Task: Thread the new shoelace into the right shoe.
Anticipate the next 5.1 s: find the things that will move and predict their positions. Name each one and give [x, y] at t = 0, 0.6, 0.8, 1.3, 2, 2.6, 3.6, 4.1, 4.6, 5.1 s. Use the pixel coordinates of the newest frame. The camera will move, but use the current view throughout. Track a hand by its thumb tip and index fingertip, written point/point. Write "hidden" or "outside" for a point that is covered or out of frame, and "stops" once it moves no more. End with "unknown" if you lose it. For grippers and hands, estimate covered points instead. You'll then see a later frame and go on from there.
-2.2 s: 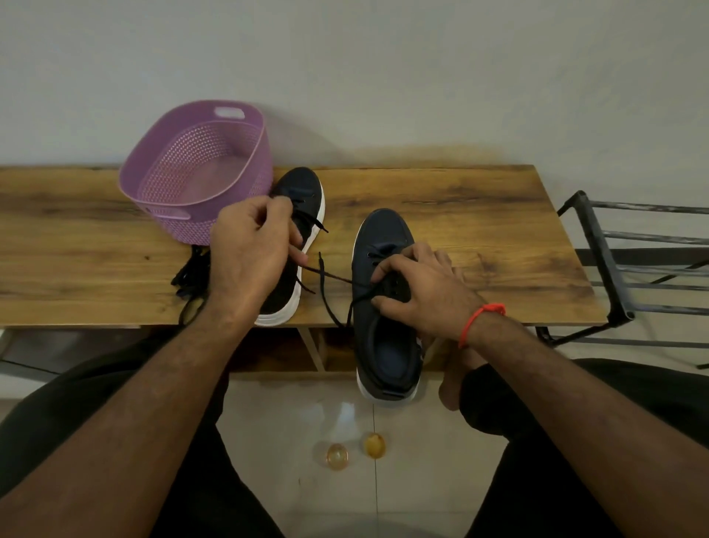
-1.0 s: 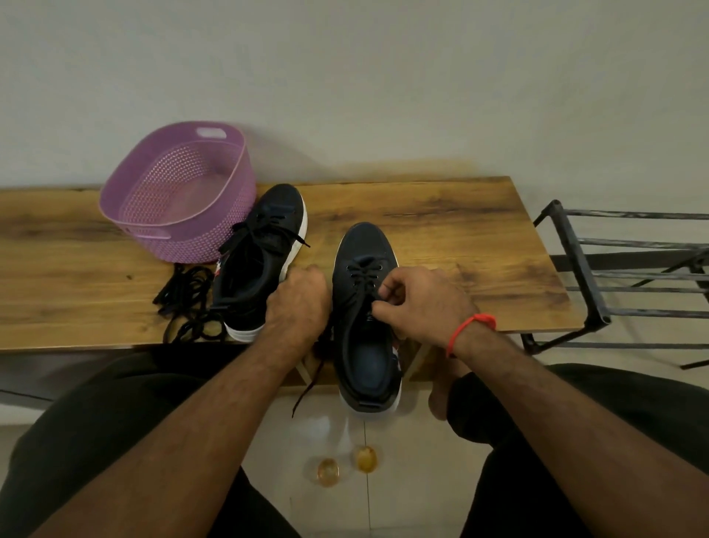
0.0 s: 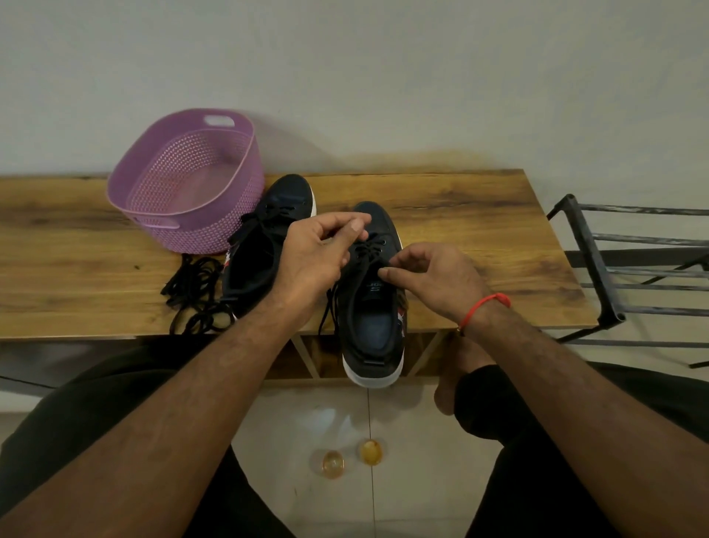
black shoelace: [352, 261] [375, 261] [383, 263] [387, 266] [404, 264] [386, 271] [371, 265] [372, 266] [375, 255] [378, 207]
left hand: [353, 225]/[363, 215] [380, 256]/[382, 242] [382, 261]/[379, 255] [384, 266]/[380, 260] [380, 283]/[361, 231] [377, 283]/[353, 229] [329, 265]/[327, 271] [350, 270]/[348, 276] [344, 236]/[362, 246] [313, 22]/[366, 22]
right hand: [380, 270]/[386, 268] [390, 265]/[391, 266] [391, 267]/[392, 267] [392, 269]/[392, 266] [475, 248]/[477, 244] [418, 273]/[417, 261] [401, 273]/[403, 275] [397, 267]/[393, 266] [399, 239]/[390, 247] [464, 15]/[416, 25]

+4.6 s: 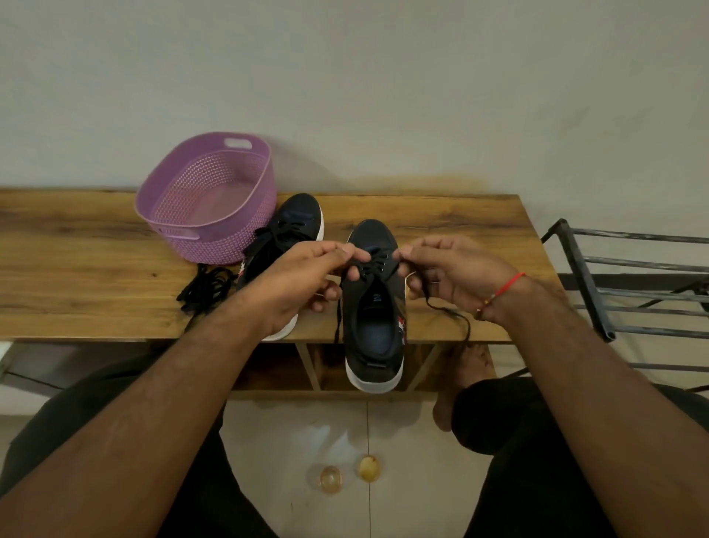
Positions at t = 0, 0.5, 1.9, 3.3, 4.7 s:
black shoelace: [379, 267] [384, 223] [400, 111] [378, 259] [390, 259]
left hand: [351, 249]/[368, 259] [336, 74]/[379, 74] outside [352, 233]/[349, 253] [387, 250]/[373, 251]
right hand: [401, 253]/[393, 261] [458, 71]/[419, 76] outside [392, 214]/[372, 245] [394, 231]/[384, 233]

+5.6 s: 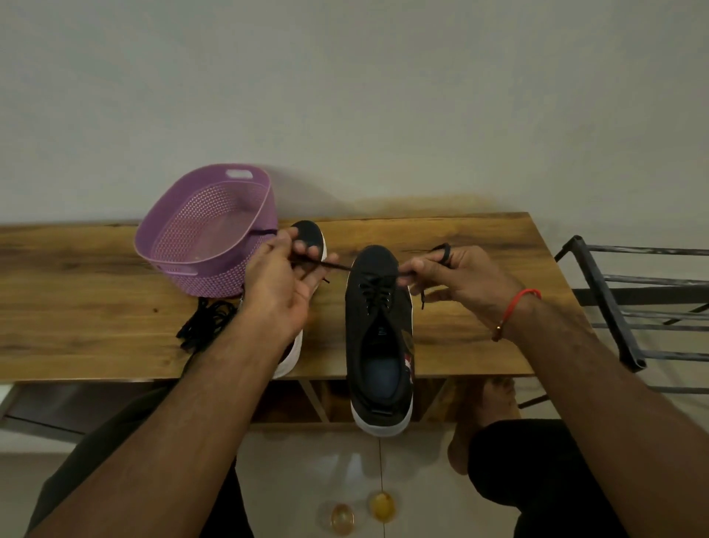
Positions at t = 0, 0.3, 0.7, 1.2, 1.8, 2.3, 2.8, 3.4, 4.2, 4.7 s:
black shoelace: [377, 282] [385, 308] [382, 304] [384, 305] [383, 305] [385, 305] [396, 287] [383, 296] [390, 296] [384, 298]
left hand: [288, 235]/[300, 231] [287, 265]/[293, 261] [350, 300]/[342, 270] [369, 311]/[371, 304] [360, 299]/[361, 300] [361, 279]/[362, 261] [390, 252]/[405, 241] [386, 311]/[379, 311] [381, 298]/[372, 294] [348, 295]/[344, 267]
right hand: [414, 264]/[403, 270] [441, 292]/[445, 305] [408, 305]/[404, 298] [399, 310]/[399, 310] [403, 297]/[404, 297] [403, 301]/[410, 294] [389, 278]/[377, 285] [388, 284]/[376, 278] [400, 283]/[394, 277] [414, 310]/[410, 311]

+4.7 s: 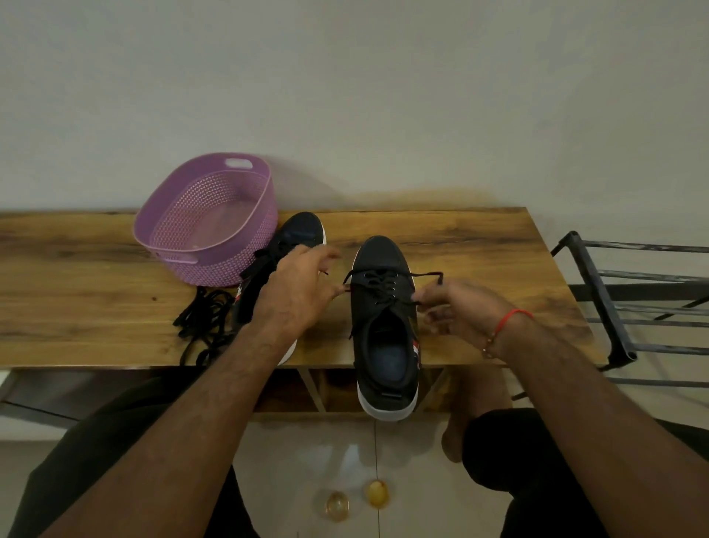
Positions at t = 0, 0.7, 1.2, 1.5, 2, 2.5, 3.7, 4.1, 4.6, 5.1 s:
black shoelace: [383, 288] [417, 291] [423, 323] [415, 320] [388, 296] [394, 296] [385, 295] stops
left hand: [348, 285]/[344, 257] [408, 304]/[397, 306] [395, 312]/[381, 297] [381, 307]/[374, 303] [360, 294]/[352, 295] [392, 293]/[386, 295] [369, 307]/[372, 299] [372, 288]/[372, 296] [384, 291]/[381, 293] [370, 296]/[372, 284]
right hand: [413, 300]/[409, 302] [481, 227]/[463, 228] [480, 230]/[468, 220] [456, 224]/[445, 229] [413, 270]/[409, 267] [399, 287]/[393, 290] stops

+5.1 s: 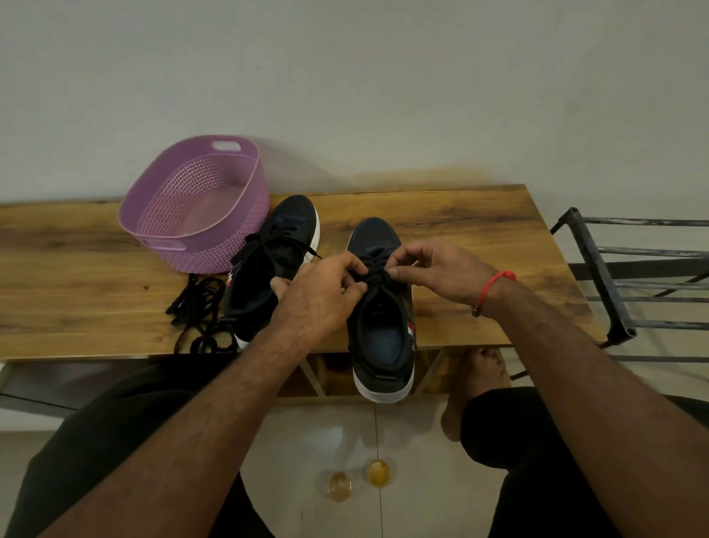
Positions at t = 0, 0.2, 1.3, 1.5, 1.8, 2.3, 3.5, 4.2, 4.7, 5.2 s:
left hand: [364, 278]/[365, 266] [350, 300]/[354, 277] [318, 269]/[304, 252] [300, 252]/[302, 244] [296, 235]/[283, 220] [354, 252]/[350, 252] [372, 265]/[371, 267] [356, 271]/[373, 258] [367, 276]/[364, 272] [350, 268]/[354, 266]
right hand: [391, 271]/[387, 271] [398, 264]/[395, 267] [415, 263]/[414, 265] [414, 264]/[413, 266] [400, 252]/[402, 254] [380, 273]/[382, 272] [386, 270]/[384, 273] [404, 256]/[408, 257] [394, 284]/[398, 285] [406, 288]/[412, 289]

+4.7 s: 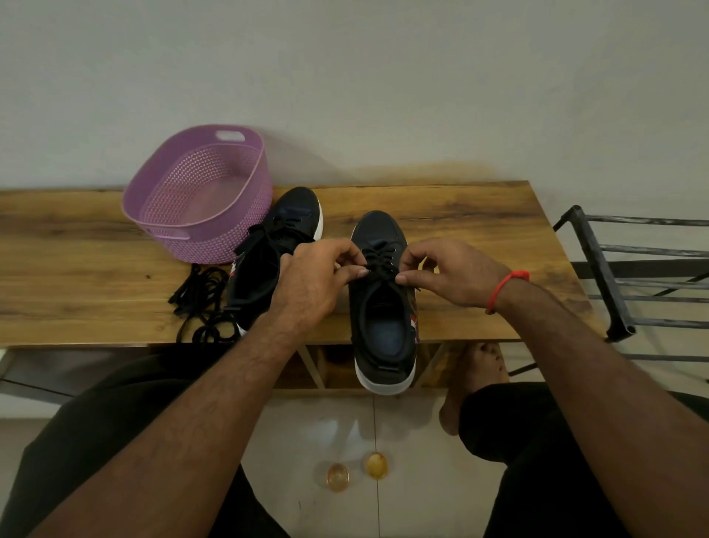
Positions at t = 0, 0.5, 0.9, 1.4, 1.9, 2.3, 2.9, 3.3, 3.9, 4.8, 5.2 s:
black sneaker with white sole (left foot): [273, 260] [273, 260] [273, 260] [273, 260] [273, 260] [273, 260] [273, 260] [273, 260] [273, 260] [278, 263] [302, 265]
left hand: [370, 269]/[367, 264] [353, 260]/[358, 259] [365, 264]/[371, 250] [386, 269]/[385, 260] [386, 261]/[378, 273] [364, 273]/[367, 280] [374, 264]/[373, 260] [362, 263]/[362, 268] [345, 269]/[354, 265] [278, 256]/[250, 235] [302, 275]/[272, 248]
right hand: [397, 276]/[401, 278] [409, 280]/[415, 282] [397, 275]/[399, 274] [399, 275]/[400, 275] [397, 275]/[400, 276] [398, 275]/[399, 276] [401, 276]/[406, 278] [408, 280]/[416, 282] [413, 285]/[412, 284] [383, 321]/[399, 256] [408, 278]/[402, 248]

